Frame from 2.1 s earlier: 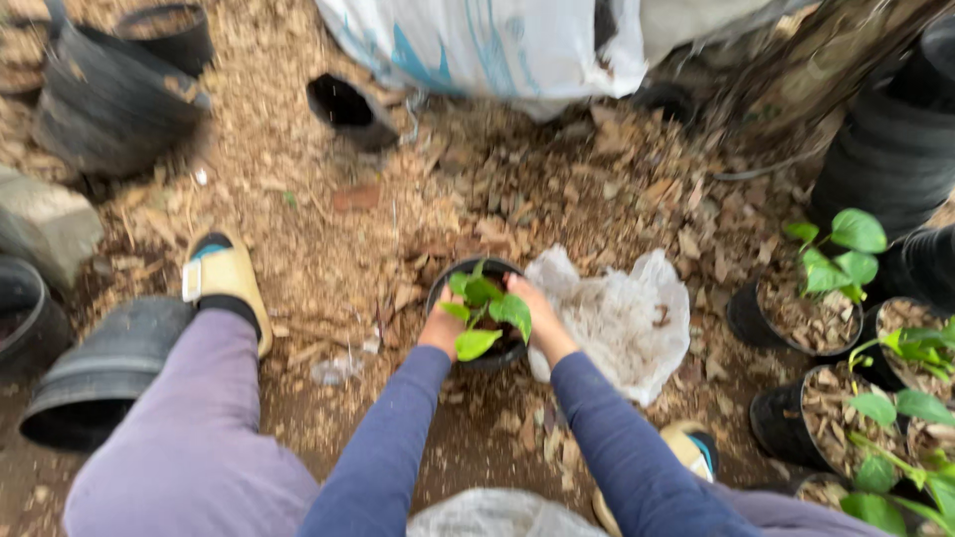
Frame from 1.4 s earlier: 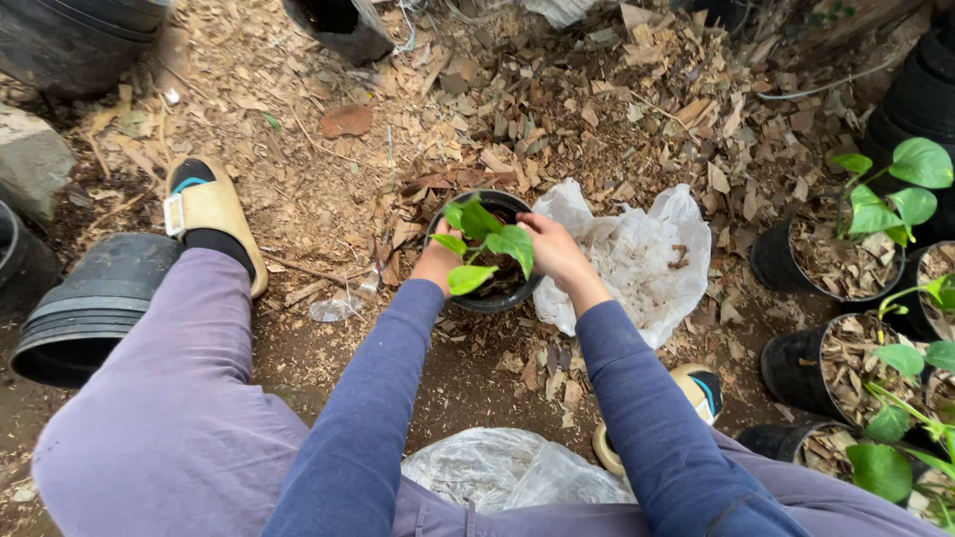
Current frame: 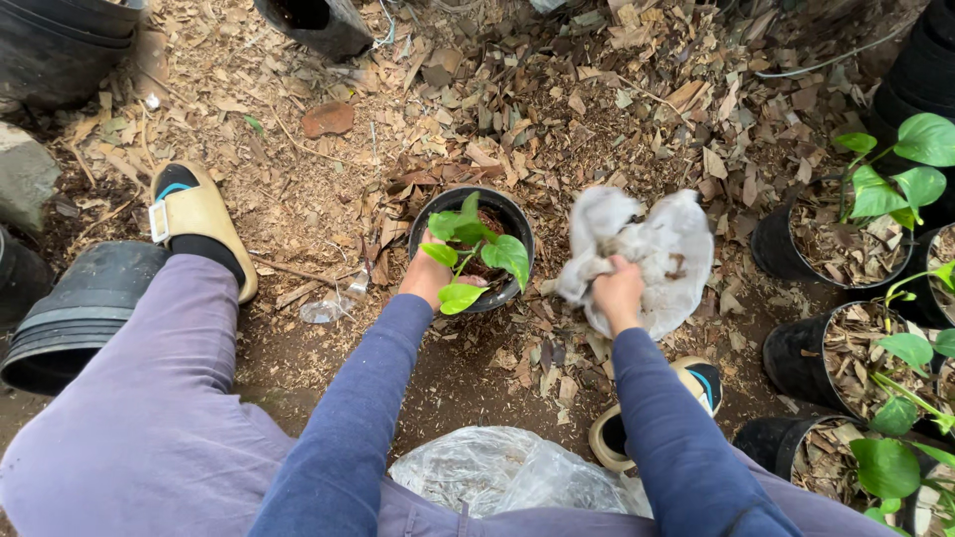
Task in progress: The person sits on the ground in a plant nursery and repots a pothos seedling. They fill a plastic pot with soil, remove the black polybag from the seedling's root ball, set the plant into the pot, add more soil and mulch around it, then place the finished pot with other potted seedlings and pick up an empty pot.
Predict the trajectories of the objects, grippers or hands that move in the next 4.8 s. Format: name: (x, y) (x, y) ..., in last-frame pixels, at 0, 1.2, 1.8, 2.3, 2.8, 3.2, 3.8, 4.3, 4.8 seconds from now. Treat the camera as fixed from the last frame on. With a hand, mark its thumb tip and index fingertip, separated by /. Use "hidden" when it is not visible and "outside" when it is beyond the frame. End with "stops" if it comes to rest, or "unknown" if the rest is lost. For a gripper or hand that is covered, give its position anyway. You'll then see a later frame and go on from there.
small white plastic bag: (637, 264) (633, 168) (646, 223) (580, 253) (558, 277) (676, 220) (666, 277) (617, 267) (561, 198)
left hand: (483, 288)/(450, 215) (478, 285)/(457, 223) (480, 285)/(464, 226) (465, 249)/(467, 216) (466, 242)/(462, 215) (480, 259)/(465, 232) (488, 286)/(446, 236) (493, 284)/(449, 227) (492, 281)/(463, 254)
right hand: (603, 275)/(607, 251) (566, 214)/(583, 153) (604, 225)/(627, 191) (575, 242)/(568, 231) (563, 252)/(554, 248) (685, 204)/(666, 201) (590, 269)/(634, 231) (588, 268)/(596, 245) (560, 220)/(549, 171)

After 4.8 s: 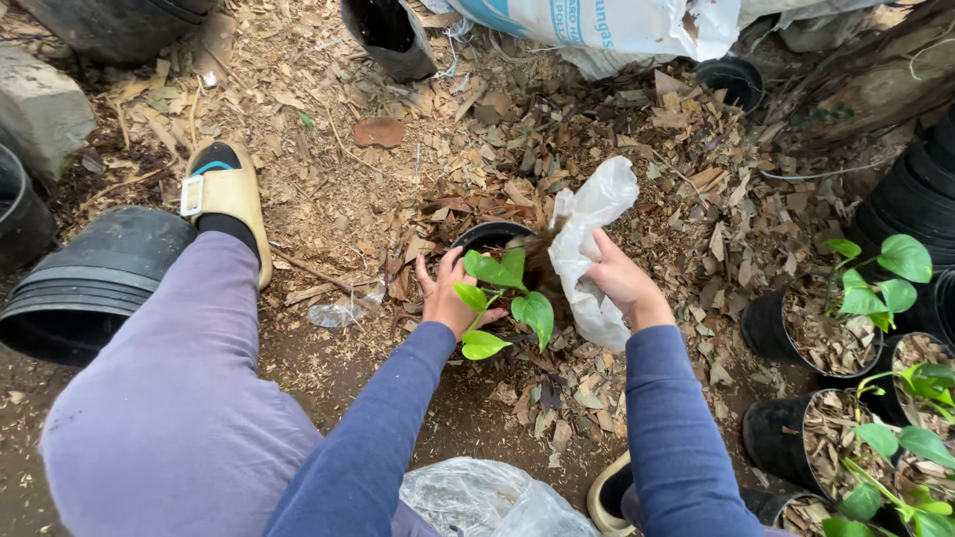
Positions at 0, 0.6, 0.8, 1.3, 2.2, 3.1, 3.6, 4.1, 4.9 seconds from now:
pothos seedling: (498, 297) (498, 297) (498, 297) (498, 297) (498, 297) (498, 297) (498, 297) (498, 297) (485, 277)
small white plastic bag: (591, 251) (628, 279) (650, 322) (655, 350) (655, 350) (676, 351) (672, 323) (597, 364) (634, 318)
left hand: (502, 317)/(477, 285) (500, 315)/(481, 265) (498, 313)/(468, 289) (492, 316)/(480, 259) (492, 312)/(473, 259) (471, 331)/(469, 264) (479, 328)/(473, 272) (496, 320)/(464, 261) (442, 269)/(467, 236)
right hand: (579, 270)/(574, 224) (614, 292)/(612, 261) (613, 328)/(623, 301) (517, 282)/(527, 252) (492, 283)/(495, 267) (652, 346)/(669, 330) (613, 298)/(644, 291) (510, 361)/(550, 342) (609, 295)/(611, 288)

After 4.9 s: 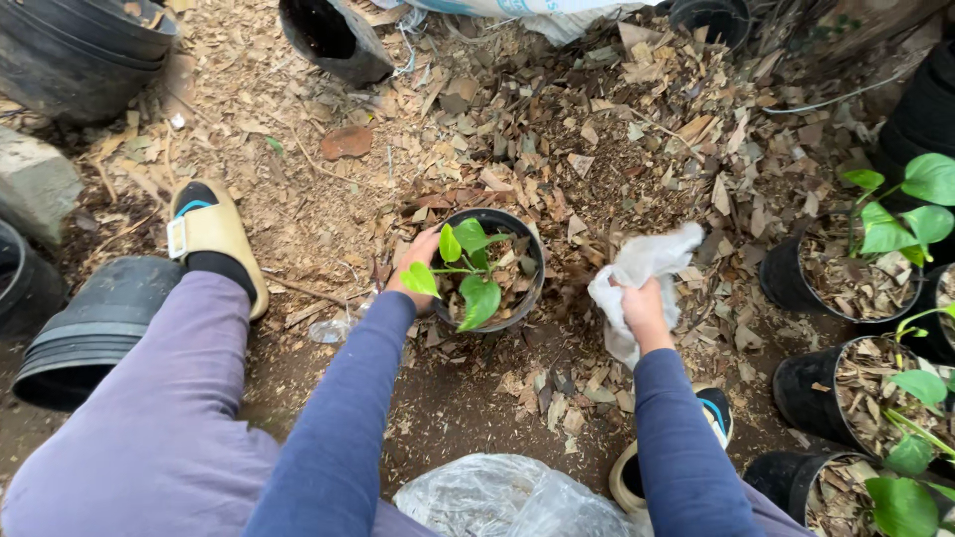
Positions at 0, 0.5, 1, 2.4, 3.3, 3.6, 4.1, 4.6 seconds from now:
small white plastic bag: (639, 286) (568, 237) (550, 213) (644, 310) stops
left hand: (435, 266)/(453, 230) (451, 288)/(466, 249) (465, 285)/(471, 251) (453, 282)/(455, 246) (453, 294)/(456, 254) (450, 292)/(468, 237) (455, 290)/(455, 254) (443, 293)/(410, 267)
right hand: (614, 266)/(616, 258) (544, 255)/(546, 229) (527, 237)/(523, 205) (585, 258)/(585, 250) (497, 242)/(490, 228) (529, 256)/(519, 234) (517, 273)/(518, 225) (534, 248)/(543, 217)

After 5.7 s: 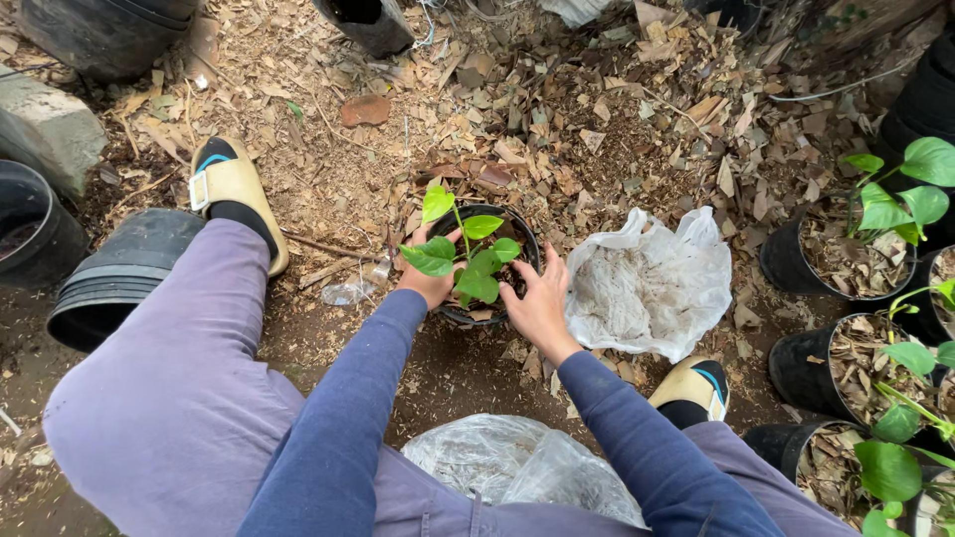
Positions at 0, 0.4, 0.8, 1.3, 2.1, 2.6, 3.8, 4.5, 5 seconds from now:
small white plastic bag: (649, 286) (649, 281) (630, 275) (599, 242) (513, 206) (539, 195) (652, 258) (652, 258) (641, 237)
left hand: (464, 268)/(461, 229) (464, 270)/(463, 242) (459, 277)/(461, 245) (460, 291)/(460, 261) (465, 277)/(472, 248) (467, 275)/(465, 246) (446, 249)/(474, 218) (442, 223)/(436, 204) (451, 248)/(455, 222)
right hand: (503, 285)/(515, 263) (585, 298)/(612, 269) (586, 263)/(591, 268) (555, 252)/(544, 217) (508, 229)/(491, 196) (542, 214)/(533, 192) (488, 228)/(479, 221) (621, 247)/(621, 233) (580, 245)/(590, 217)

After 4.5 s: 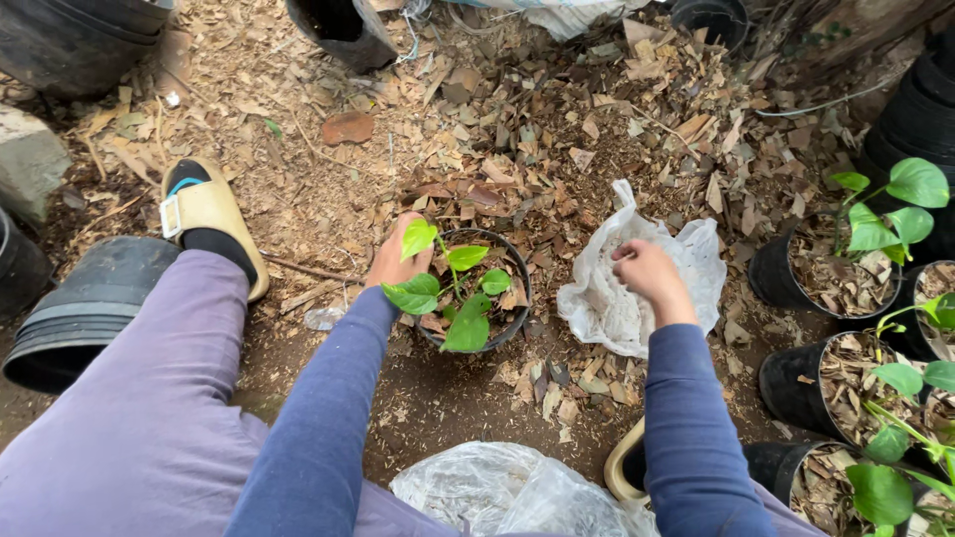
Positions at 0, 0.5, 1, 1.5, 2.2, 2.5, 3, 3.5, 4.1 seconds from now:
black plastic pot: (469, 289) (471, 295) (475, 269) (485, 274) (495, 263) stops
pothos seedling: (452, 285) (452, 290) (450, 265) (472, 278) (495, 272) stops
small white plastic bag: (639, 277) (633, 259) (607, 214) (609, 260) (564, 313) (548, 367) (610, 355) (614, 362) (614, 362)
left hand: (428, 242)/(422, 222) (439, 266)/(442, 238) (421, 289)/(416, 282) (441, 296)/(433, 291) (483, 298)/(444, 262) (475, 291)/(438, 237) (496, 275)/(448, 239) (485, 277)/(452, 241) (487, 289)/(466, 244)
right hand: (611, 263)/(611, 248) (570, 261)/(579, 233) (542, 236)/(530, 203) (577, 250)/(574, 227) (569, 269)/(567, 250) (562, 273)/(550, 273) (613, 281)/(630, 268) (537, 335)/(517, 306) (535, 310)/(524, 281)

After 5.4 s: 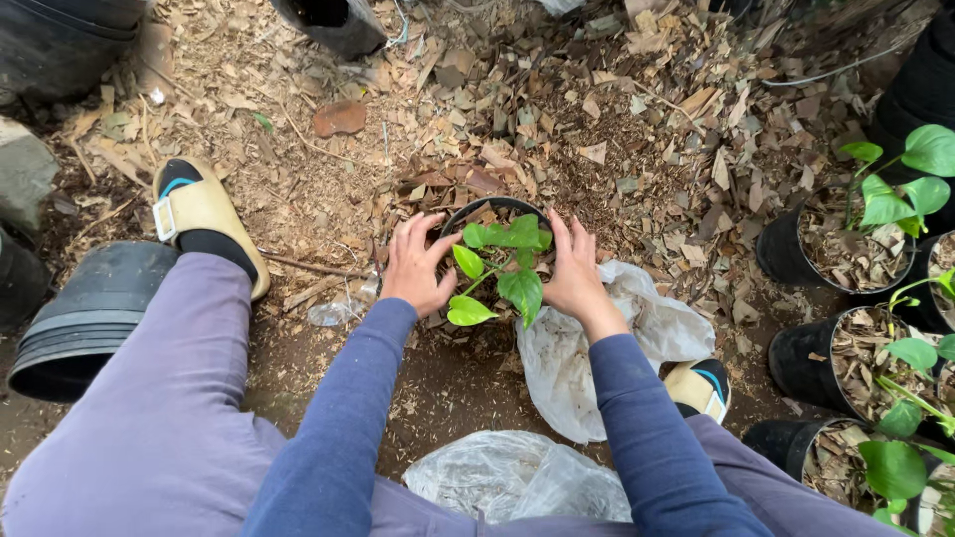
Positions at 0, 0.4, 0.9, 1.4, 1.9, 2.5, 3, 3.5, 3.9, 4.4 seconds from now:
pothos seedling: (498, 268) (498, 268) (498, 268) (498, 268) (498, 268) (498, 268) (505, 268) (498, 270) (504, 271) (525, 249)
small white plastic bag: (609, 343) (609, 343) (609, 343) (609, 343) (609, 343) (610, 342) (644, 278) (625, 294) (643, 280) (597, 314)
left hand: (452, 274)/(454, 241) (490, 309)/(453, 232) (466, 301)/(450, 222) (450, 282)/(442, 256) (454, 280)/(459, 271) (451, 252)/(477, 233) (474, 226)/(465, 205) (475, 226)/(471, 219) (446, 239)/(441, 232) (463, 265)/(454, 266)
right hand: (519, 282)/(552, 212) (531, 289)/(554, 206) (546, 266)/(535, 210) (529, 262)/(539, 235) (494, 270)/(533, 227) (578, 318)/(599, 285) (595, 265)/(628, 231) (591, 287)/(587, 257) (604, 265)/(613, 231) (592, 251)/(591, 226)

